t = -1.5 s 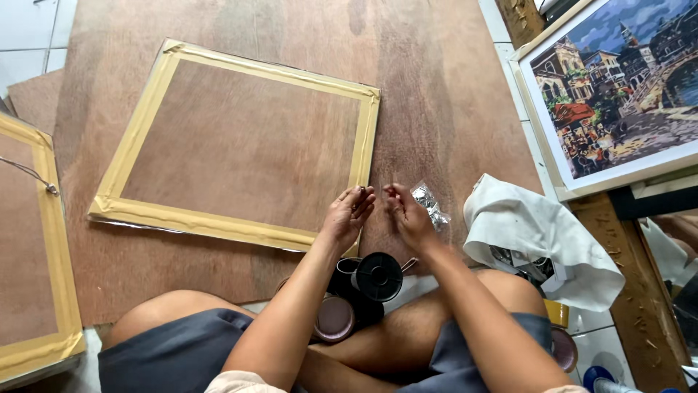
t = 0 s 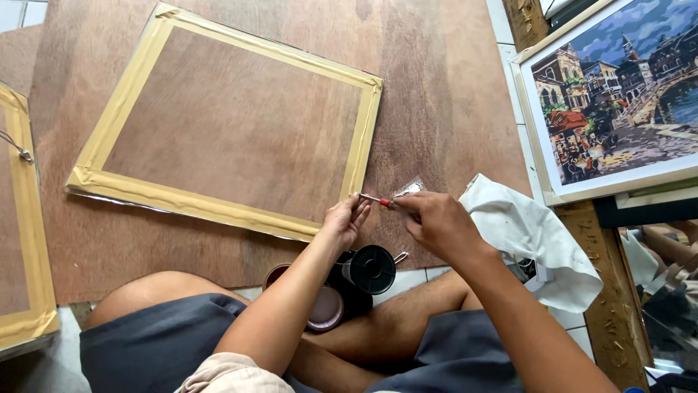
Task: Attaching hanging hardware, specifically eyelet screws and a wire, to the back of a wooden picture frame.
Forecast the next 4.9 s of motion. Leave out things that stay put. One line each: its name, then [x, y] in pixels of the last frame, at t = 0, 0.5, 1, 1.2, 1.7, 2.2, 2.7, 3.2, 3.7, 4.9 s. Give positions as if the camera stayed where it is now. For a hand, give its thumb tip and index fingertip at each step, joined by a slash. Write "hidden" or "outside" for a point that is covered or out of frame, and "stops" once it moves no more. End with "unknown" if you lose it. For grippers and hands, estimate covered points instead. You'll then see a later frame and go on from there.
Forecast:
screwdriver with red and clear handle: [390, 204] [384, 197] [376, 194] [373, 192] [364, 184] [376, 185] [371, 181] [377, 184] stops
black spool of wire: [369, 269] [369, 269] [369, 269] [369, 269] [369, 269] [369, 269] [369, 269] [378, 273] [488, 268] [488, 268]
left hand: [358, 192]/[360, 195] [362, 199]/[362, 195] [360, 199]/[360, 196] [360, 200]/[361, 196] [358, 201]/[364, 199] [343, 222]/[335, 225] [341, 220]/[340, 191] [373, 257]/[361, 279] [389, 223]/[395, 230] [345, 225]/[357, 196]
right hand: [408, 217]/[392, 204] [399, 205]/[386, 199] [394, 200]/[382, 195] [393, 195]/[381, 195] [371, 175]/[366, 185] [378, 190]/[376, 184] [368, 175]/[372, 185] [379, 171]/[389, 189] [377, 185]/[385, 159] [376, 166]/[388, 161]

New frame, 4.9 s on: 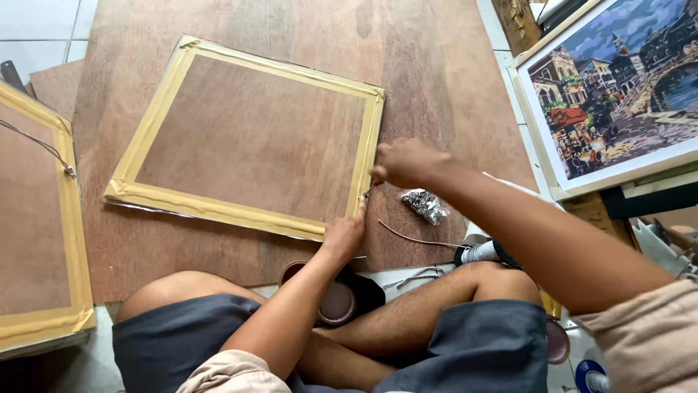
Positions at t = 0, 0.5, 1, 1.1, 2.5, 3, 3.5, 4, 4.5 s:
right hand: [374, 167]/[386, 163] [383, 181]/[378, 184] [375, 169]/[385, 175] [376, 171]/[383, 177] [373, 182]/[383, 183] [365, 175]/[374, 179] [372, 174]/[387, 180] [399, 191]/[395, 180] [363, 181]/[389, 178]

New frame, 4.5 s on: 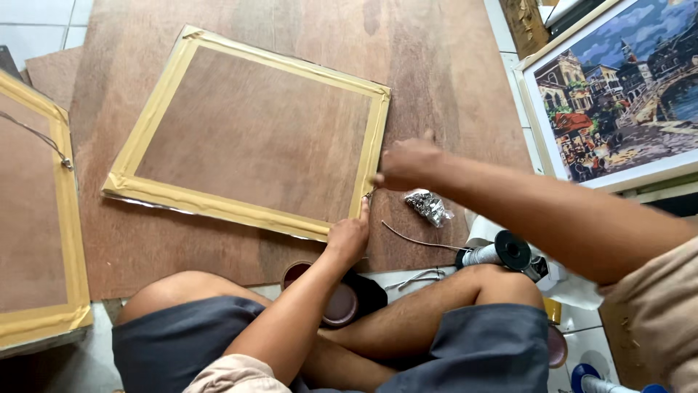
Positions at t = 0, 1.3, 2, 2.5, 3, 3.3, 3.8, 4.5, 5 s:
right hand: [369, 180]/[395, 178] [390, 195]/[392, 194] [374, 176]/[388, 188] [378, 180]/[392, 194] [377, 183]/[389, 193] [382, 187]/[377, 191] [383, 190]/[385, 193] [366, 183]/[376, 195] [382, 179]/[384, 182]

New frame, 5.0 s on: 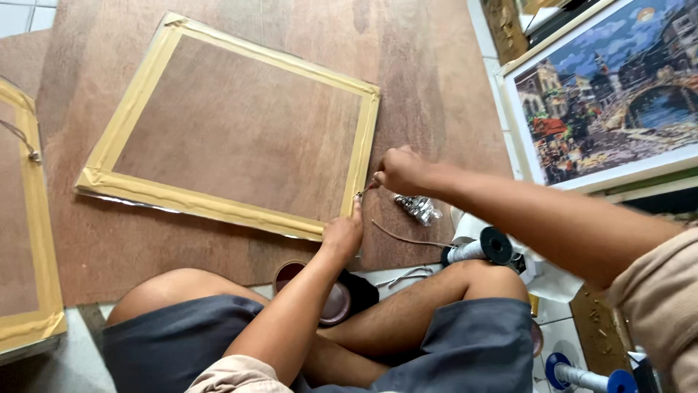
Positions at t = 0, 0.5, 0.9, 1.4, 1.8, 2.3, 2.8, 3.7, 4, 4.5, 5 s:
small picture frame with tan taped edges: [240, 129] [240, 129] [240, 129] [240, 129] [240, 129] [240, 129] [240, 129] [257, 130] [256, 129] [293, 108] [328, 116]
screwdriver with red and clear handle: [375, 182] [369, 186] [372, 185] [374, 180] [370, 183] [368, 178] [371, 180] [368, 225] [371, 213] [449, 143] [485, 147]
small metal ring hanger with screw: [359, 194] [358, 196] [359, 196] [357, 195] [358, 195] [358, 194] [360, 191] [454, 95] stops
left hand: [350, 229]/[353, 199] [348, 229]/[353, 199] [351, 230]/[355, 200] [347, 228]/[352, 198] [346, 226]/[352, 200] [350, 228]/[354, 199] [350, 224]/[355, 197] [101, 178]/[89, 181] [102, 171]/[91, 192] [141, 193]/[130, 190] [233, 230]/[236, 225]
right hand: [375, 179]/[376, 182] [367, 185]/[353, 188] [385, 179]/[378, 188] [382, 190]/[362, 160] [369, 184]/[375, 176] [360, 166]/[362, 161] [374, 181]/[376, 186] [353, 233]/[351, 239] [354, 222]/[355, 230] [429, 148]/[431, 152] [467, 139]/[467, 141]

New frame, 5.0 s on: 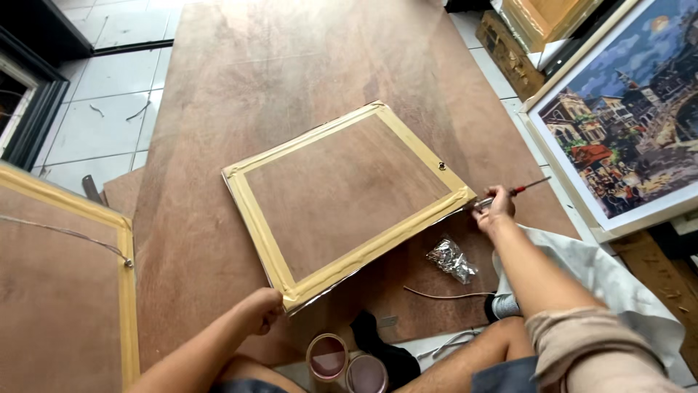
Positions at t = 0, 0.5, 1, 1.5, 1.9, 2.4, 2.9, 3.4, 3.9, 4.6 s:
small picture frame with tan taped edges: [342, 194] [351, 195] [349, 188] [348, 188] [349, 190] [361, 194] [374, 189] stops
screwdriver with red and clear handle: [510, 193] [465, 254] [468, 216] [488, 205] [505, 203] [433, 269] [444, 267] [400, 261] [357, 302] [370, 249]
left hand: [271, 310]/[273, 306] [316, 301]/[318, 307] [290, 273]/[291, 290] [278, 270]/[273, 292] [282, 272]/[278, 295] [327, 283]/[320, 301] [353, 296]/[342, 300] [333, 273]/[339, 266] [329, 261]/[332, 256] [338, 269]/[338, 257]
right hand: [489, 189]/[489, 190] [443, 249]/[443, 249] [471, 210]/[472, 216] [488, 198]/[485, 198] [519, 204]/[510, 212] [419, 265]/[409, 261] [428, 262]/[425, 259] [379, 268]/[374, 262] [354, 314]/[356, 307] [352, 268]/[358, 259]

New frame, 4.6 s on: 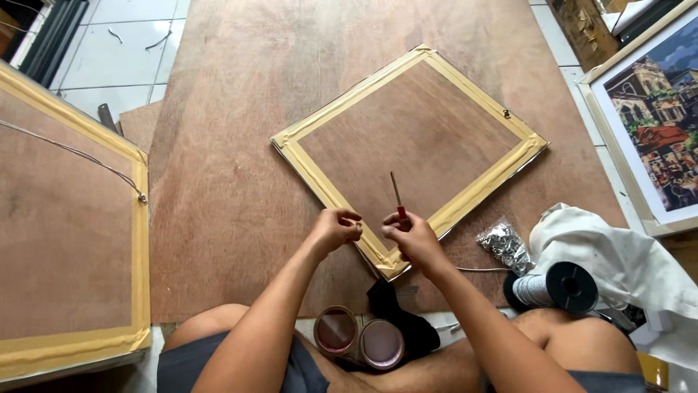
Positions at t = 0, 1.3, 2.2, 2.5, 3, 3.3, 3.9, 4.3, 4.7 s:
screwdriver with red and clear handle: [401, 213] [391, 220] [377, 223] [371, 222] [370, 229] [370, 229] [360, 218] [354, 219] [353, 221]
left hand: [361, 230]/[362, 219] [370, 237]/[368, 227] [359, 227]/[356, 223] [353, 228]/[352, 221] [346, 232]/[349, 224] [347, 233]/[348, 223] [351, 230]/[351, 224] stops
right hand: [379, 231]/[386, 222] [369, 229]/[370, 223] [379, 250]/[380, 225] [377, 235]/[372, 221] [378, 236]/[368, 224] [379, 236]/[369, 225] [370, 214]/[361, 213] [368, 213]/[359, 217] [366, 211]/[359, 220]

